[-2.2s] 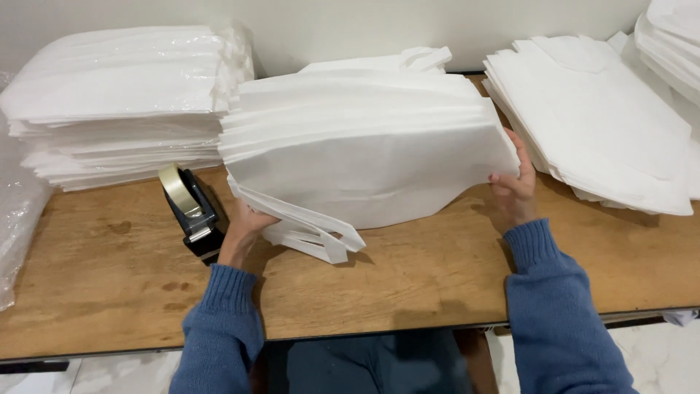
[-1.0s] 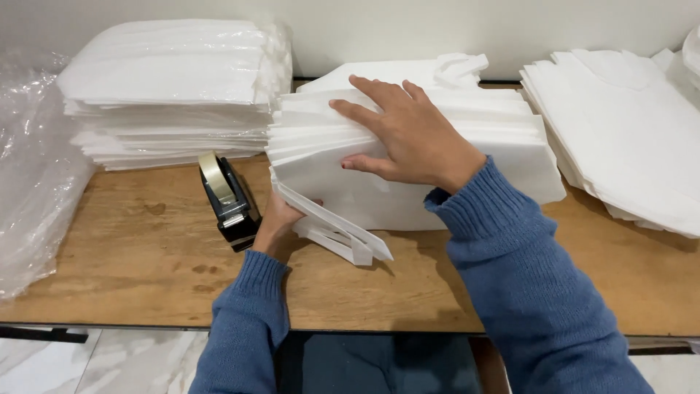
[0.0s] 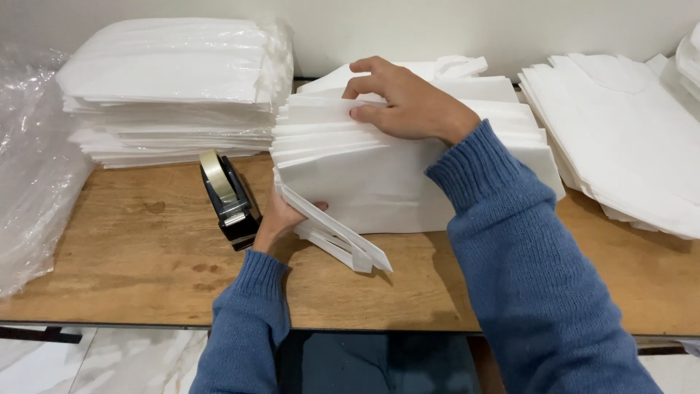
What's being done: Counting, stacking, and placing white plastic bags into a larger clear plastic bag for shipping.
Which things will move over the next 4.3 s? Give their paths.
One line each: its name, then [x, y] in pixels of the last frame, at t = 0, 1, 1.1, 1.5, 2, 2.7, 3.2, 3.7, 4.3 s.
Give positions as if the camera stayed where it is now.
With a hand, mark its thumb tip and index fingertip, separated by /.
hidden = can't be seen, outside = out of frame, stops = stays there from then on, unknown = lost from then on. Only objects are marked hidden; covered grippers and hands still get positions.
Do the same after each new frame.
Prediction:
bundle of white bags with loop handles: [399, 164] [410, 168] [408, 168] [406, 172] [404, 172] [404, 176] [407, 180] [412, 175] [386, 230]
left hand: [327, 208]/[296, 158] [319, 203]/[286, 165] [326, 209]/[291, 178] [329, 218]/[302, 181] [338, 217]/[303, 197] [333, 215]/[296, 185] [327, 189]/[287, 153] [326, 201]/[276, 130] [295, 205]/[294, 193]
right hand: [356, 114]/[348, 109] [360, 110]/[350, 100] [360, 113]/[352, 96] [352, 117]/[332, 107] [344, 108]/[334, 104] [344, 112]/[335, 105] [339, 163]/[323, 86] [377, 161]/[343, 118] [494, 266]/[465, 204]

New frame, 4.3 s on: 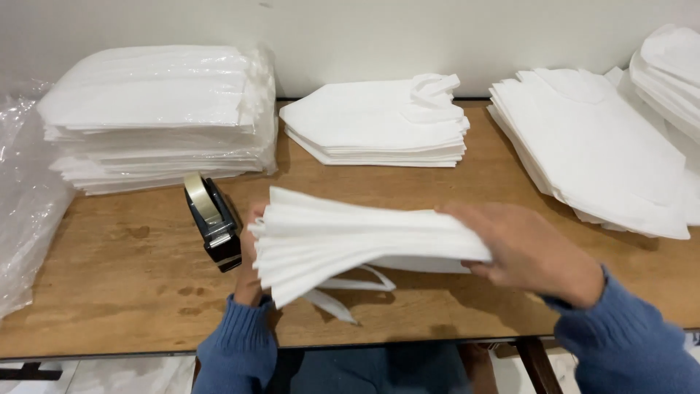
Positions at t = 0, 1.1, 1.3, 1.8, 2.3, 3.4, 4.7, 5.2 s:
bundle of white bags with loop handles: [366, 239] [376, 97] [383, 96] [393, 82] [395, 78] [384, 91] stops
large clear plastic bag: hidden hidden hidden hidden hidden [106, 99] [75, 133] [234, 107]
left hand: [279, 219]/[277, 207] [304, 162]/[301, 108] [334, 166]/[350, 110] [336, 123]/[350, 108] [375, 146]/[385, 114] [203, 116]/[162, 68] [58, 211]/[62, 201] [1, 249]/outside
right hand: [470, 269]/[439, 210] [420, 140]/[402, 127] [424, 128]/[405, 119] [420, 137]/[414, 114] [382, 144]/[383, 117] [226, 111]/[213, 75] [176, 49]/[167, 48] outside

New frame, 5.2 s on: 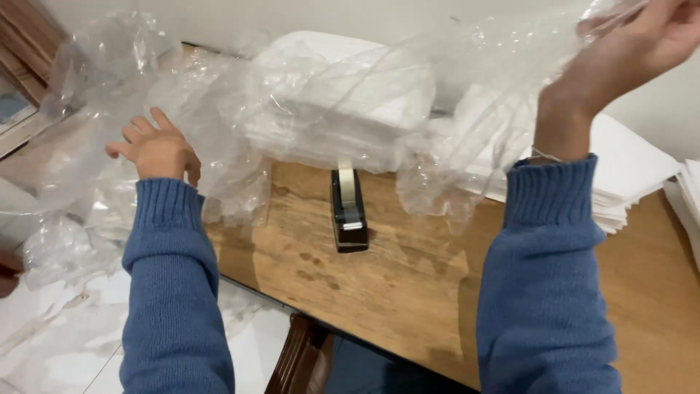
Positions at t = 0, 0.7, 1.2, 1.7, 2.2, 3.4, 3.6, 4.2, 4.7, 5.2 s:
bundle of white bags with loop handles: [596, 153] [596, 153] [596, 153] [596, 153] [596, 153] [596, 153] [596, 153] [596, 153] [588, 139] [584, 140]
stack of white bags: [607, 213] [607, 213] [607, 213] [607, 213] [607, 213] [607, 213] [607, 213] [607, 213] [583, 191] [585, 194]
large clear plastic bag: [437, 126] [561, 196] [538, 249] [561, 281] [503, 138] [398, 153] [424, 178] [438, 185] stops
left hand: [196, 178]/[152, 111] [437, 128]/[432, 130] [404, 137]/[396, 142] [433, 184]/[430, 162] [423, 94]/[399, 65] [414, 222]/[405, 217] [491, 300]/[497, 273] [582, 217]/[535, 224] [521, 181]/[491, 196] [532, 185]/[501, 193]
right hand: outside/[641, 23] outside outside outside [606, 233]/[687, 196] [496, 202]/[504, 182] [490, 252]/[481, 231] [654, 190]/[657, 205] [612, 170]/[630, 203] [596, 165]/[606, 192]

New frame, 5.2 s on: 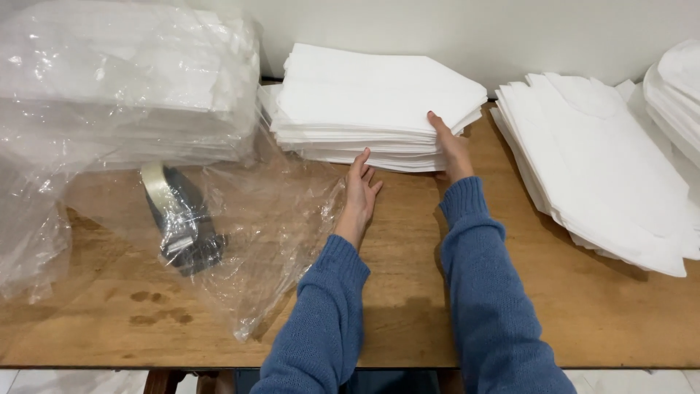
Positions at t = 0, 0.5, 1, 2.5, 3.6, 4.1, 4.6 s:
bundle of white bags with loop handles: [377, 93] [386, 110] [453, 206] [445, 236] [470, 295] [457, 301] [448, 305]
stack of white bags: [377, 156] [380, 172] [423, 282] [431, 341] outside outside [402, 254]
large clear plastic bag: [213, 181] [213, 181] [213, 181] [213, 181] [213, 181] [213, 181] [220, 240]
left hand: [370, 146]/[356, 158] [372, 151]/[336, 171] [406, 220]/[376, 229] [428, 243]/[375, 232] [418, 310]/[364, 271] [415, 312]/[364, 268] [337, 343]/[325, 299]
right hand: [425, 111]/[445, 133] [424, 146]/[441, 165] [490, 270]/[483, 290] [445, 171]/[456, 178] [470, 206]/[456, 219] [443, 203]/[436, 206] [448, 211]/[437, 197]

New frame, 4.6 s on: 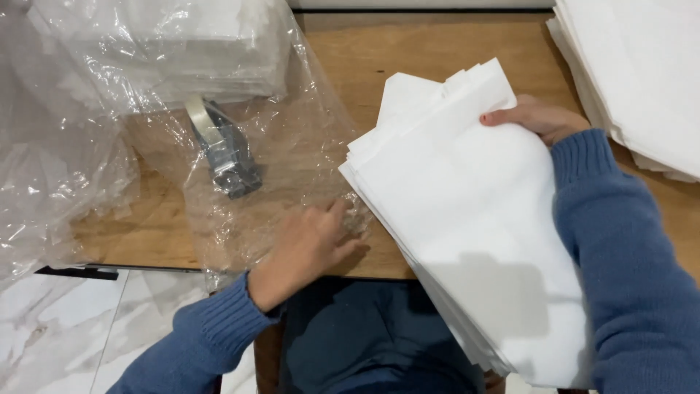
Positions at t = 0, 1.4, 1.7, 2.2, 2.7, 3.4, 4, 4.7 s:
bundle of white bags with loop handles: [476, 213] [498, 201] [491, 203] [494, 206] [478, 205] [475, 209] [482, 210] [468, 215]
stack of white bags: [407, 98] [445, 69] [430, 75] [449, 70] [414, 85] hidden hidden [394, 103]
large clear plastic bag: [252, 137] [333, 25] outside [306, 31] [329, 12] [343, 19] [361, 35] [364, 39]
left hand: [366, 247]/[355, 210] [455, 45]/[464, 39] outside [432, 34]/[432, 37] [441, 32]/[446, 55] [436, 55]/[450, 43] [413, 121]/[445, 98] [367, 129]/[351, 124]
right hand: [481, 120]/[471, 111] [540, 118]/[530, 76] [514, 114]/[506, 88] [551, 135]/[550, 78] [503, 127]/[493, 94] [476, 132]/[474, 107] [472, 135]/[496, 123] [478, 121]/[496, 108]

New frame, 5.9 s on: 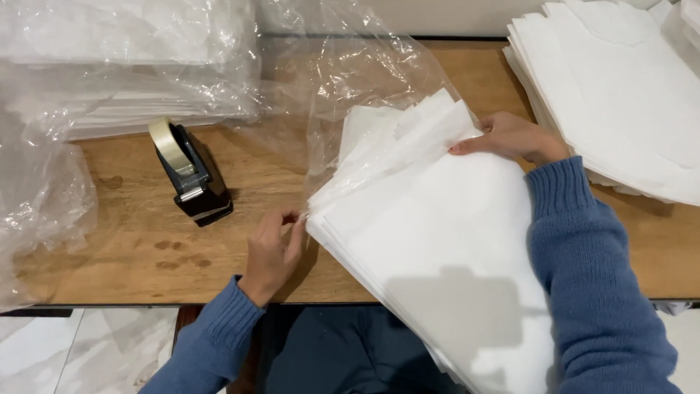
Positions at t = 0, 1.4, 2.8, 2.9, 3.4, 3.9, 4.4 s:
bundle of white bags with loop handles: [443, 235] [443, 230] [447, 228] [445, 230] [440, 227] [443, 215] [439, 84]
stack of white bags: [366, 126] [367, 119] [370, 123] [367, 125] [428, 324] [435, 334] hidden
large clear plastic bag: [334, 88] [307, 101] [320, 107] [319, 109] [327, 109] [334, 125] [454, 29]
left hand: [301, 218]/[298, 215] [317, 222]/[315, 228] [340, 232]/[331, 238] [305, 200]/[289, 193] [371, 173]/[346, 181] [413, 199]/[382, 202] [380, 68]/[340, 1]
right hand: [448, 150]/[466, 143] [452, 141]/[471, 143] [460, 143]/[471, 136] [481, 156]/[477, 134] [446, 117]/[459, 117] [469, 153]/[481, 155] [545, 56]/[596, 24]

